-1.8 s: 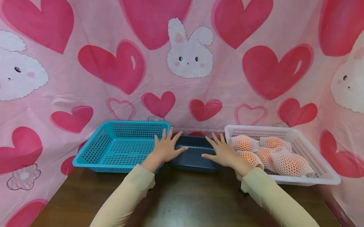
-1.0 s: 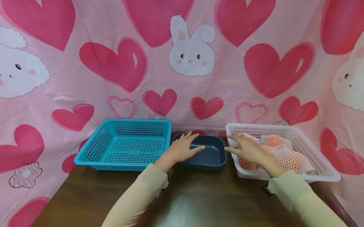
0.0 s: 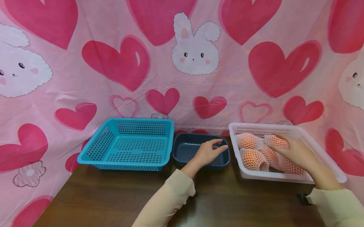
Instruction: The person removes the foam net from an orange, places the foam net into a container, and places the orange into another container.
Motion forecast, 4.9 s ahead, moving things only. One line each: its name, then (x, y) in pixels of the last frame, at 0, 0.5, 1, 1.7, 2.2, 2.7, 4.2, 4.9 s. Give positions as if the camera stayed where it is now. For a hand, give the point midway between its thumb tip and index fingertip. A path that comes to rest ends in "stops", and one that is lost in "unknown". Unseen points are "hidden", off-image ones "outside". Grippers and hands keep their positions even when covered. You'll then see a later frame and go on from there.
orange: (292, 165) (292, 165) (291, 160) (290, 159) (291, 157) (288, 153) (248, 149) (226, 162)
white foam net: (291, 164) (291, 164) (290, 158) (290, 157) (291, 155) (288, 151) (249, 147) (227, 160)
left hand: (226, 144) (237, 152) (240, 156) (240, 157) (240, 158) (240, 159) (234, 166) (219, 175)
right hand: (272, 141) (285, 151) (286, 159) (289, 159) (289, 157) (282, 154) (240, 149) (220, 159)

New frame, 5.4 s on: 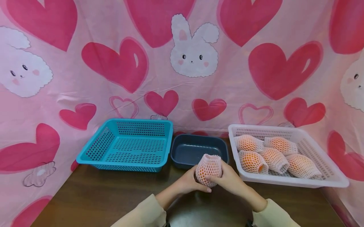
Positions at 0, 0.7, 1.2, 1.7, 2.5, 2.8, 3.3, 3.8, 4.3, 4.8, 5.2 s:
orange: (208, 172) (199, 180) (197, 184) (195, 184) (193, 189) (192, 189) (188, 193) (188, 190) stops
white foam net: (209, 170) (202, 178) (201, 183) (199, 183) (194, 189) (195, 187) (190, 189) (189, 185) (189, 184) (190, 181) (192, 173)
left hand: (211, 178) (201, 183) (197, 186) (198, 185) (195, 192) (194, 192) (194, 187) (192, 179) (191, 182) (192, 178) (192, 185)
right hand: (208, 169) (204, 177) (201, 182) (201, 183) (201, 190) (197, 183) (196, 191) (194, 184) (192, 186) (194, 181) (195, 171)

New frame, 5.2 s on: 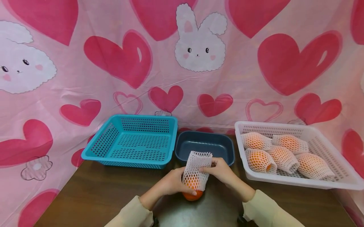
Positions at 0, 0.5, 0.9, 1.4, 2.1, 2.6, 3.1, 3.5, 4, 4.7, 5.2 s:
orange: (193, 189) (194, 190) (194, 190) (195, 190) (195, 190) (196, 190) (195, 186) (191, 173) (172, 157) (141, 143) (123, 143)
white foam net: (197, 171) (200, 153) (201, 144) (199, 146) (199, 150) stops
left hand: (196, 184) (198, 190) (199, 190) (198, 189) (199, 188) (200, 188) (199, 183) (195, 170) (173, 152) (141, 138) (123, 139)
right hand: (199, 169) (205, 151) (204, 143) (204, 144) (201, 150) (200, 159) (199, 153) (192, 149) (178, 149) (170, 151) (170, 151)

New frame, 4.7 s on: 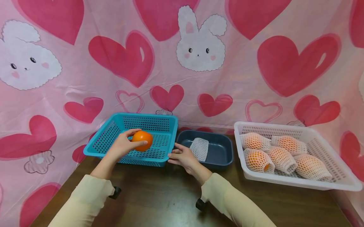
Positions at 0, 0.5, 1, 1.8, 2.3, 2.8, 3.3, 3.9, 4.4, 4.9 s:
orange: (142, 141) (124, 140) (115, 146) (114, 148) stops
left hand: (142, 136) (125, 137) (115, 144) (115, 149) (114, 149) (114, 149) (117, 138) (133, 127) (158, 128) (185, 134)
right hand: (170, 149) (170, 149) (170, 150) (170, 149) (170, 150) (171, 149) (174, 149) (187, 142) (214, 137) (241, 136)

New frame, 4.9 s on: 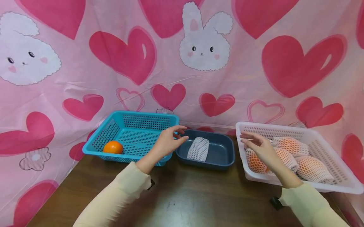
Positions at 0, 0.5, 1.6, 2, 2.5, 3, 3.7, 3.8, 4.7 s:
orange: (257, 161) (257, 161) (257, 161) (257, 159) (257, 159) (258, 157) (260, 154) (260, 154) (258, 152)
white foam net: (258, 162) (258, 162) (258, 162) (257, 160) (257, 160) (258, 158) (260, 156) (260, 155) (258, 154)
left hand: (187, 134) (207, 143) (242, 159) (245, 159) (245, 160) (245, 160) (245, 161) (245, 161) (240, 159)
right hand: (243, 137) (250, 145) (252, 157) (254, 161) (254, 161) (255, 160) (257, 157) (258, 156) (253, 154)

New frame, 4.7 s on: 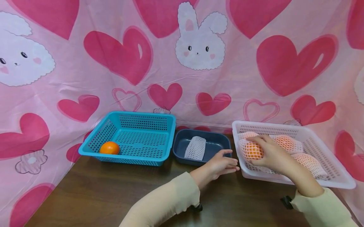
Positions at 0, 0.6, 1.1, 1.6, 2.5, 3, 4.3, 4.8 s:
orange: (254, 151) (239, 152) (227, 161) (218, 168) (213, 174) (208, 178) (203, 187) (202, 187)
white foam net: (253, 153) (238, 154) (226, 165) (217, 171) (211, 176) (207, 179) (203, 185) (202, 184)
left hand: (236, 158) (227, 161) (217, 171) (208, 175) (204, 175) (202, 174) (204, 173) (208, 178)
right hand: (249, 153) (233, 153) (221, 161) (212, 167) (208, 172) (209, 174) (210, 179) (207, 173)

